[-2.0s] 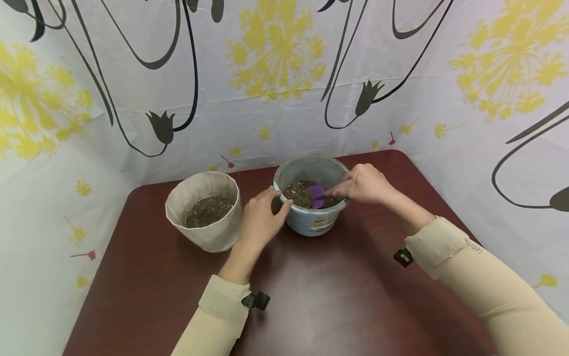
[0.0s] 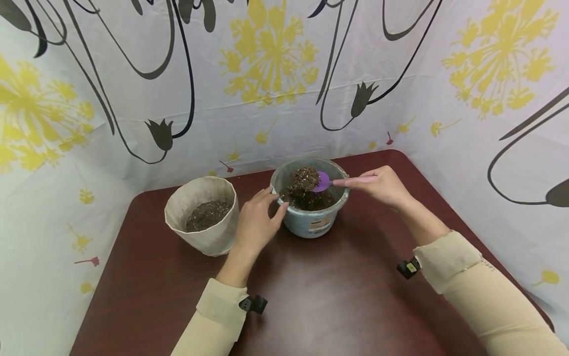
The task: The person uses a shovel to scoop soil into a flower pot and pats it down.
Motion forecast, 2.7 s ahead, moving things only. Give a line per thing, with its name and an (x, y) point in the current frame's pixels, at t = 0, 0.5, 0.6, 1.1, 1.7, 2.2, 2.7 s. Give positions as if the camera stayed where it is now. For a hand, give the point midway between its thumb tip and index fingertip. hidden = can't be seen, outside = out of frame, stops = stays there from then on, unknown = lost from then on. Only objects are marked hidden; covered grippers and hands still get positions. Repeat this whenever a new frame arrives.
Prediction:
purple shovel with pink handle: (331, 182) (328, 180) (327, 179) (310, 175) (271, 180) (232, 186) (234, 180)
left hand: (288, 199) (287, 198) (285, 198) (261, 195) (215, 207) (188, 221) (190, 219)
right hand: (347, 181) (344, 178) (344, 177) (326, 171) (287, 178) (252, 188) (261, 185)

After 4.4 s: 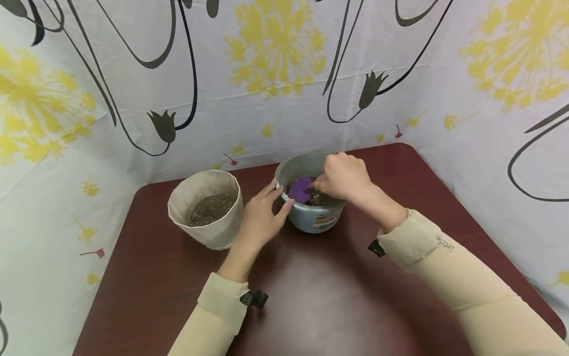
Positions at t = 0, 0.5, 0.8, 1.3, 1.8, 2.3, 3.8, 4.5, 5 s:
purple shovel with pink handle: (313, 186) (341, 171) (337, 177) (330, 186) (330, 190) (326, 191) (339, 178) (334, 171) (307, 168)
left hand: (294, 194) (292, 193) (293, 194) (293, 195) (295, 195) (294, 195) (295, 194) (283, 192) (255, 191)
right hand: (328, 186) (357, 173) (356, 172) (348, 184) (343, 189) (339, 190) (356, 175) (352, 167) (325, 163)

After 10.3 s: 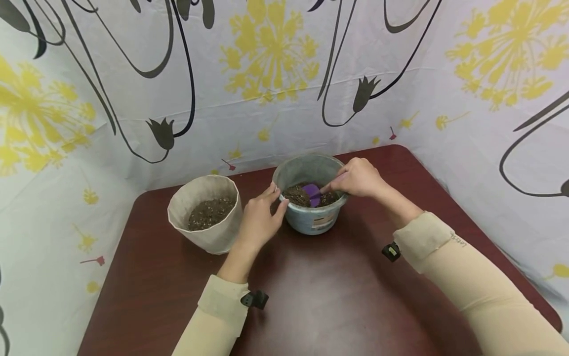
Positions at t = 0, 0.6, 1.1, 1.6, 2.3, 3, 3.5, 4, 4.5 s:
purple shovel with pink handle: (321, 191) (322, 190) (327, 184) (328, 174) (298, 167) (242, 175) (227, 179) (226, 190) (215, 200)
left hand: (289, 194) (289, 194) (289, 194) (282, 191) (238, 191) (186, 209) (183, 217) (187, 221) (190, 224)
right hand: (336, 189) (336, 184) (343, 178) (345, 171) (314, 162) (256, 171) (247, 180) (234, 189) (227, 195)

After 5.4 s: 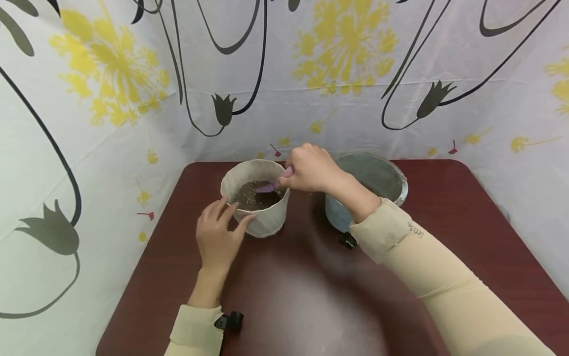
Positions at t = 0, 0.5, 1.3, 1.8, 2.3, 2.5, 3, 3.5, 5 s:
purple shovel with pink handle: (276, 185) (272, 190) (283, 186) (288, 189) (282, 187) (286, 183) (281, 189) (283, 193) (287, 185)
white flower pot: (256, 198) (257, 198) (262, 200) (265, 200) (268, 197) stops
left hand: (250, 211) (247, 210) (264, 216) (256, 214) (275, 212) (265, 211) (272, 210) stops
right hand: (295, 180) (287, 185) (302, 181) (307, 186) (296, 188) (300, 183) (290, 189) (290, 194) (302, 187)

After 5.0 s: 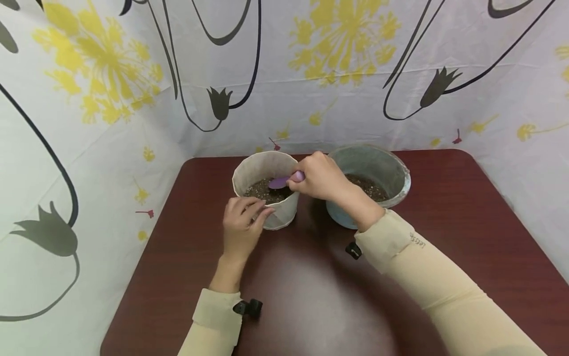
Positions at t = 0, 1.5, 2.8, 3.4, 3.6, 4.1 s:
right hand: (301, 182) (296, 186) (291, 179) (282, 181) stops

